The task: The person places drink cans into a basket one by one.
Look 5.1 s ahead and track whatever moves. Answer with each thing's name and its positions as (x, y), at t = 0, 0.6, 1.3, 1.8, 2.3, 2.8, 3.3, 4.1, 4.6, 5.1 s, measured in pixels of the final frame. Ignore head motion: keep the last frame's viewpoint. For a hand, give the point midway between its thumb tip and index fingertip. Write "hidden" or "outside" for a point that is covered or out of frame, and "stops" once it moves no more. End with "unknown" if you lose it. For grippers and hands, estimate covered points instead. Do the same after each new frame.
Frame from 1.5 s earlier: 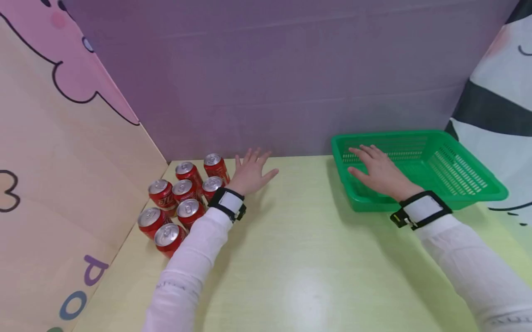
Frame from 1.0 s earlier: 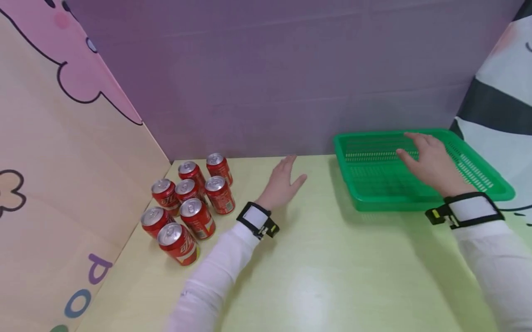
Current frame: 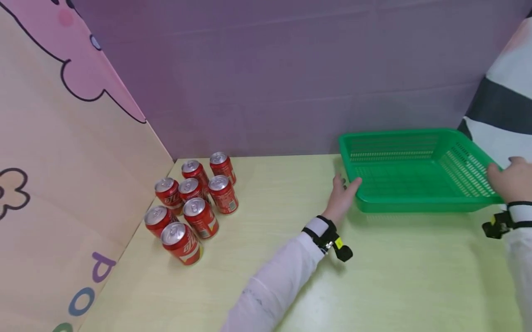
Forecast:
green plastic basket: (422, 171) (422, 171) (407, 173) (396, 177) (383, 181) (373, 186) (360, 191) (332, 199) (326, 203) (326, 202)
left hand: (349, 173) (359, 177) (345, 181) (330, 184) (317, 190) (308, 197) (292, 203) (263, 211) (256, 213) (256, 214)
right hand: (513, 162) (508, 167) (489, 172) (476, 175) (463, 179) (453, 183) (436, 187) (406, 197) (401, 201) (404, 178)

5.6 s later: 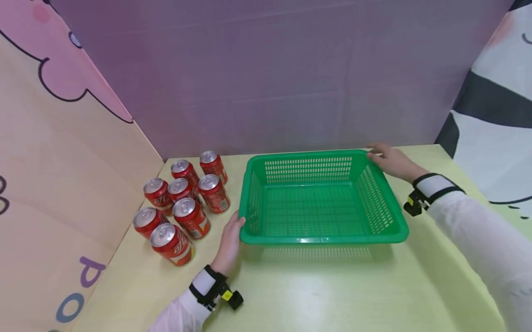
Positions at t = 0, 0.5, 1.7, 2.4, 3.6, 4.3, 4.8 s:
red cola can: (171, 244) (171, 244) (174, 244) (172, 245) (181, 218) (283, 173) (327, 168)
left hand: (248, 212) (248, 212) (189, 220) (183, 224) (191, 201) (295, 159) (342, 156)

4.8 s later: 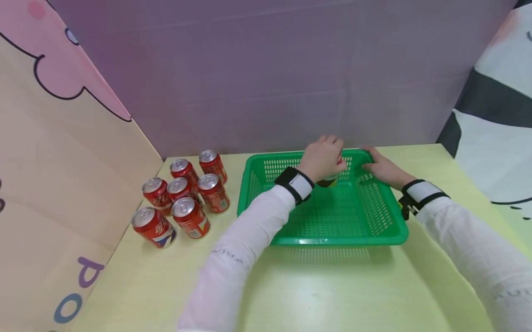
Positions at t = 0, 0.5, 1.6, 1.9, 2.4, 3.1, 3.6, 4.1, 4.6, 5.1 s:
red cola can: (327, 168) (336, 174) (343, 178) stops
red cola can: (190, 218) (190, 218) (190, 218) (190, 218) (190, 218) (191, 218) (191, 216) (211, 192) (265, 170) (301, 172)
left hand: (343, 155) (352, 166) (352, 158) (300, 149) (200, 188) (197, 202) (195, 199) (214, 175) (272, 155) (313, 160)

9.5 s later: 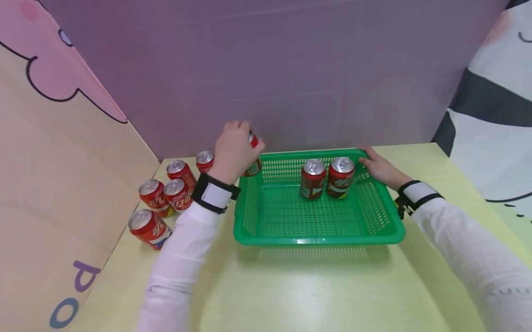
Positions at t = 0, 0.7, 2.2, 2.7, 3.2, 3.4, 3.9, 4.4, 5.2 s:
red cola can: (249, 154) (282, 173) (285, 180) stops
red cola can: (207, 163) (207, 163) (207, 163) (207, 163) (207, 163) (213, 168) (214, 169) (212, 162) (251, 154)
left hand: (257, 138) (296, 164) (300, 172) (254, 138) (214, 150) (213, 154) (216, 156) (212, 149) (255, 143)

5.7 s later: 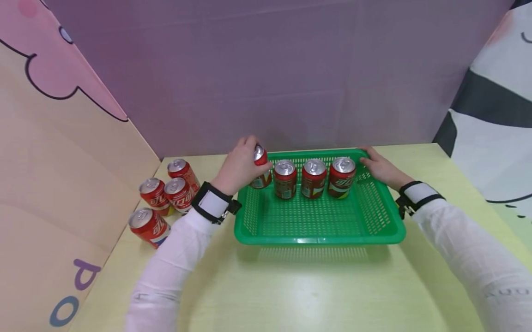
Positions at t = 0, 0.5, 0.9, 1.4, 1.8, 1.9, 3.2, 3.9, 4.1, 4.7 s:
red cola can: (259, 167) (265, 177) (267, 181) (268, 187) stops
left hand: (267, 157) (274, 170) (276, 174) (277, 180) (281, 185) (282, 184) (191, 167) (187, 180) (188, 181) (195, 178)

